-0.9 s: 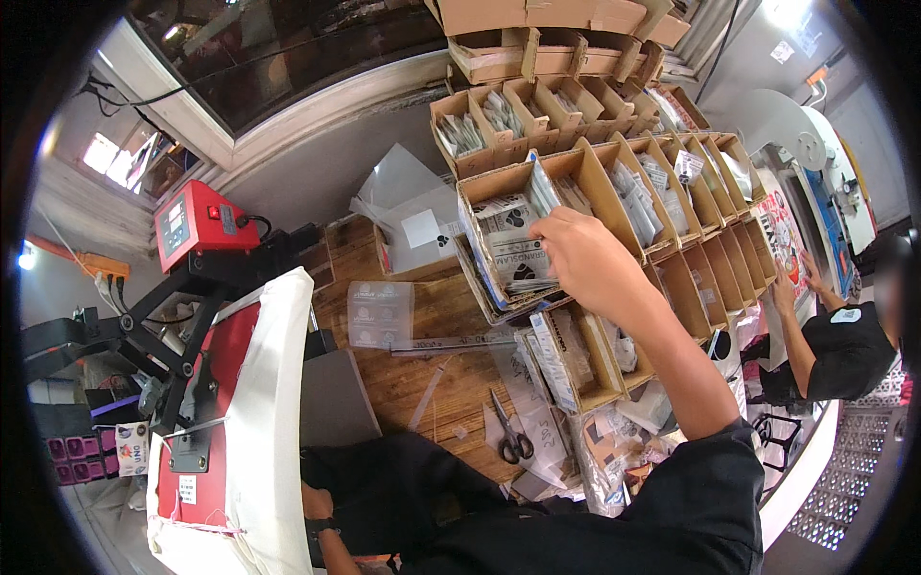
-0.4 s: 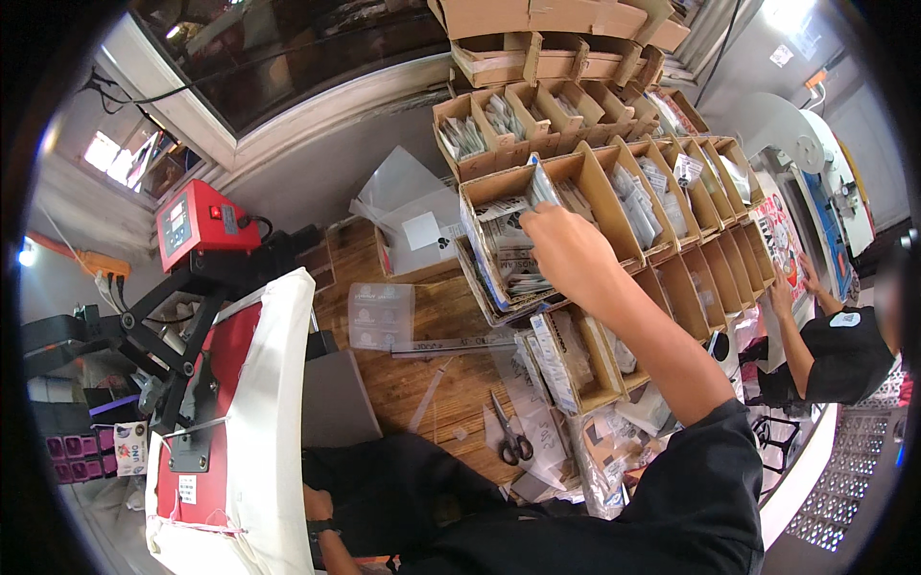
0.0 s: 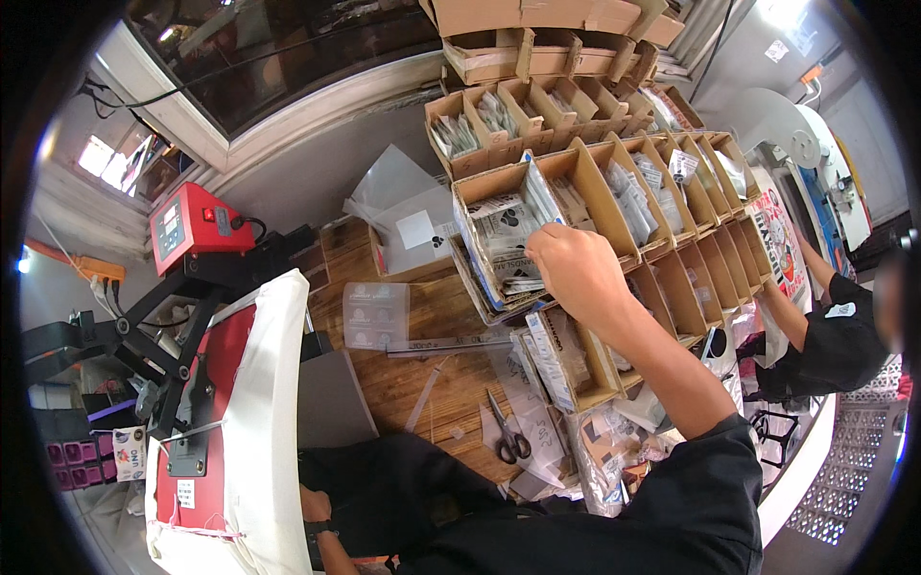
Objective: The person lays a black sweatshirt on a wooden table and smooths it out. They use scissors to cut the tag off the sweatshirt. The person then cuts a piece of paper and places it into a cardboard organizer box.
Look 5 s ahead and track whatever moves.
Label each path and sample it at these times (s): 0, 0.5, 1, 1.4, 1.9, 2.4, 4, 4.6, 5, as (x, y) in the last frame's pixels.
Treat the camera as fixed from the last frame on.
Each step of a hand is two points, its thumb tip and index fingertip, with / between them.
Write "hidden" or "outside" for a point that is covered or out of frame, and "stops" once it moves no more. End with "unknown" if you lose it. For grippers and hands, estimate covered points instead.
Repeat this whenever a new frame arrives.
small printed label with black heart logo: (511, 256) (514, 256) (517, 251) (530, 254) (523, 289) (521, 289) (524, 276) (513, 266) hidden
left hand: (309, 496)/(285, 466) (314, 495)/(286, 472) (311, 499)/(285, 467) (312, 497)/(285, 467) (313, 498)/(286, 467) (312, 499)/(286, 465) (314, 500)/(286, 468) (306, 500)/(283, 466) (470, 473)/(476, 468)
right hand: (538, 252)/(540, 254) (569, 289)/(546, 282) (569, 267)/(564, 262) (568, 247)/(563, 243) (567, 285)/(565, 282) (568, 288)/(565, 287) (564, 307)/(554, 291) (525, 257)/(538, 256) (538, 296)/(536, 288)

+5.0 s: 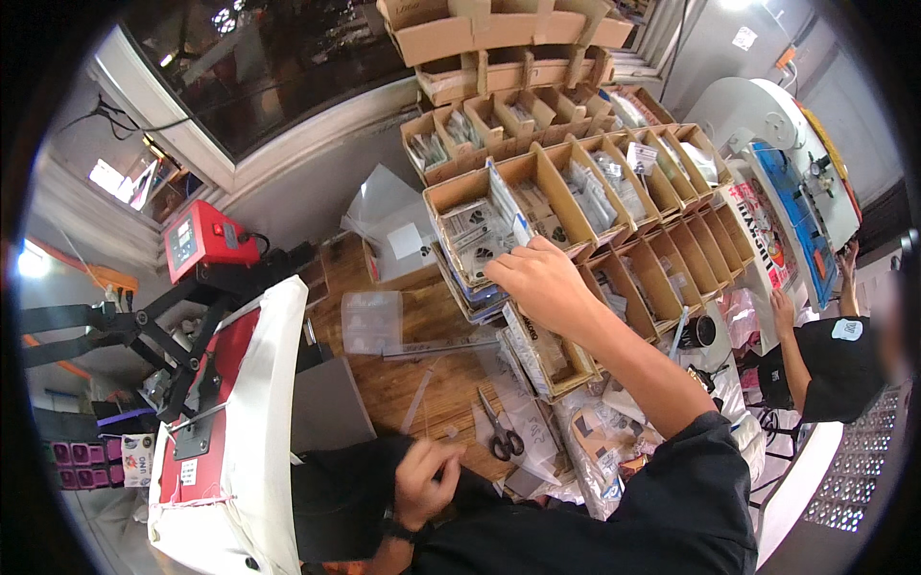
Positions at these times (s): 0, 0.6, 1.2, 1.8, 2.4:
left hand: (454, 458)/(459, 452) (534, 326)/(520, 285) (528, 321)/(510, 299) (550, 364)/(534, 338) (542, 309)/(514, 289)
right hand: (506, 287)/(503, 279) (565, 388)/(556, 344) (556, 425)/(557, 417) (565, 410)/(567, 405) (552, 410)/(559, 402)

